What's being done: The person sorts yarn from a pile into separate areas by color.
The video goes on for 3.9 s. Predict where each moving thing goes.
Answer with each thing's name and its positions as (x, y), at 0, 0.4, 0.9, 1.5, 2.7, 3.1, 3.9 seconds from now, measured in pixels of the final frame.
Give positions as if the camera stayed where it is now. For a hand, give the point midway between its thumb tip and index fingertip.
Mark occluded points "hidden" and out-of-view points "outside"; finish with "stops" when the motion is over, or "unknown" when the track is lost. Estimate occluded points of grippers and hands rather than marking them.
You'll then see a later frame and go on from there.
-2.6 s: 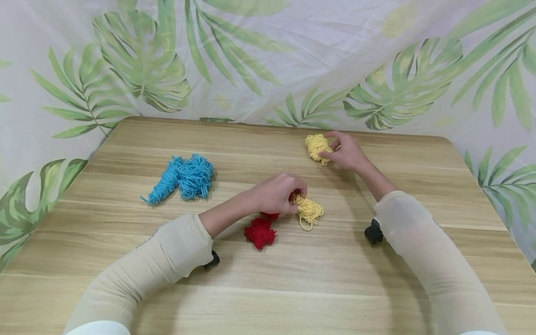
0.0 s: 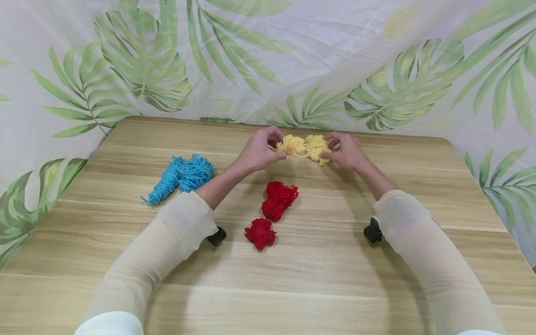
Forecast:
left hand: (275, 148) (277, 143) (279, 140) (281, 141) (290, 147) (289, 147) (277, 151)

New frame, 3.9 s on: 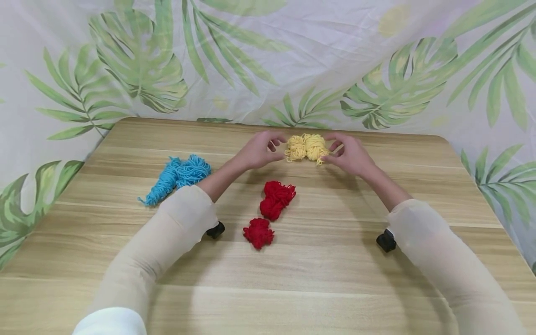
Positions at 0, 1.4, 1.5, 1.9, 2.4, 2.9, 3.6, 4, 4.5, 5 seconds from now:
larger red yarn bundle: (276, 199) (276, 199) (276, 199) (276, 199) (277, 199) (283, 197) (297, 192) (302, 189) (316, 185) (330, 178)
left hand: (275, 151) (254, 171) (253, 172) (248, 178) (246, 179) (248, 180) (245, 181) (247, 181) (252, 183) (258, 186)
right hand: (313, 150) (285, 186) (283, 188) (273, 194) (275, 195) (283, 190) (298, 186) (303, 184) (317, 180) (331, 175)

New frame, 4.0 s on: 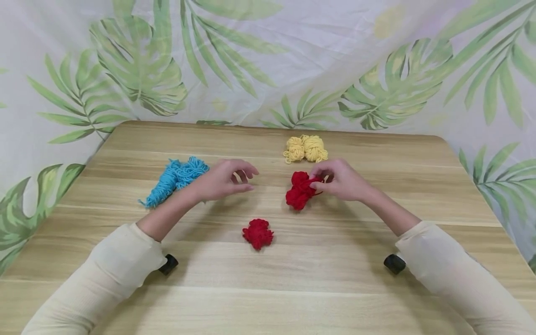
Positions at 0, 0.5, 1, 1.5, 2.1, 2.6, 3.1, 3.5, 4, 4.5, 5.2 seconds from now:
larger red yarn bundle: (301, 190) (314, 186) (328, 179) (341, 177) (357, 174) (369, 172) (382, 169) (392, 169) (401, 171) (406, 172) (408, 173)
left hand: (246, 182) (251, 184) (257, 187) (259, 193) (258, 204) (259, 212) (257, 220) (255, 224) (252, 231) (252, 232) (254, 228)
right hand: (301, 184) (315, 180) (329, 175) (341, 173) (357, 170) (370, 168) (384, 164) (394, 165) (402, 168) (406, 170) (407, 163)

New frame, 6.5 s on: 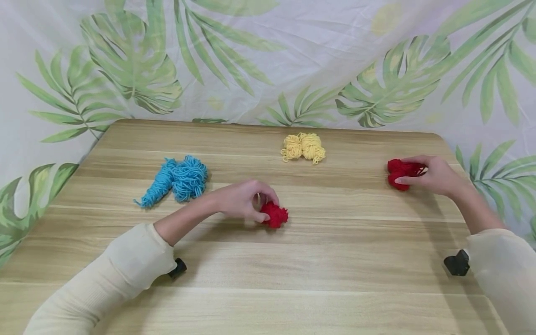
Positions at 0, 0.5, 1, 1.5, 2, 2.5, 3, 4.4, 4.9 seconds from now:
smaller red yarn bundle: (275, 215) (284, 210) (294, 204) (307, 197) (315, 192) (322, 190) (328, 186) (342, 179) (351, 183)
left hand: (264, 213) (273, 208) (283, 202) (294, 196) (304, 190) (311, 189) (317, 186) (333, 177) (343, 178)

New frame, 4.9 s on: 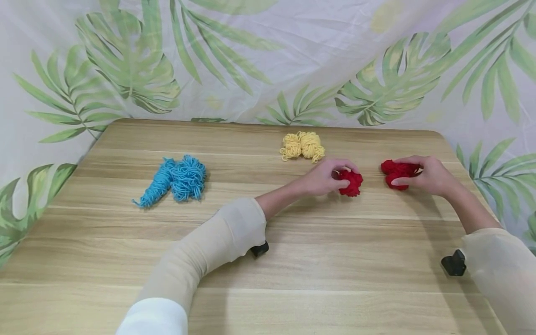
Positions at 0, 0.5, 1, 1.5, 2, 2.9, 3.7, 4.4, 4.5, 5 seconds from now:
smaller red yarn bundle: (350, 182) (354, 179) (359, 177) (362, 177) (366, 177) (371, 176) (376, 176) stops
left hand: (342, 178) (343, 173) (350, 175) (352, 178) (352, 178) (357, 177) (360, 176) (358, 176) (356, 176) (329, 171)

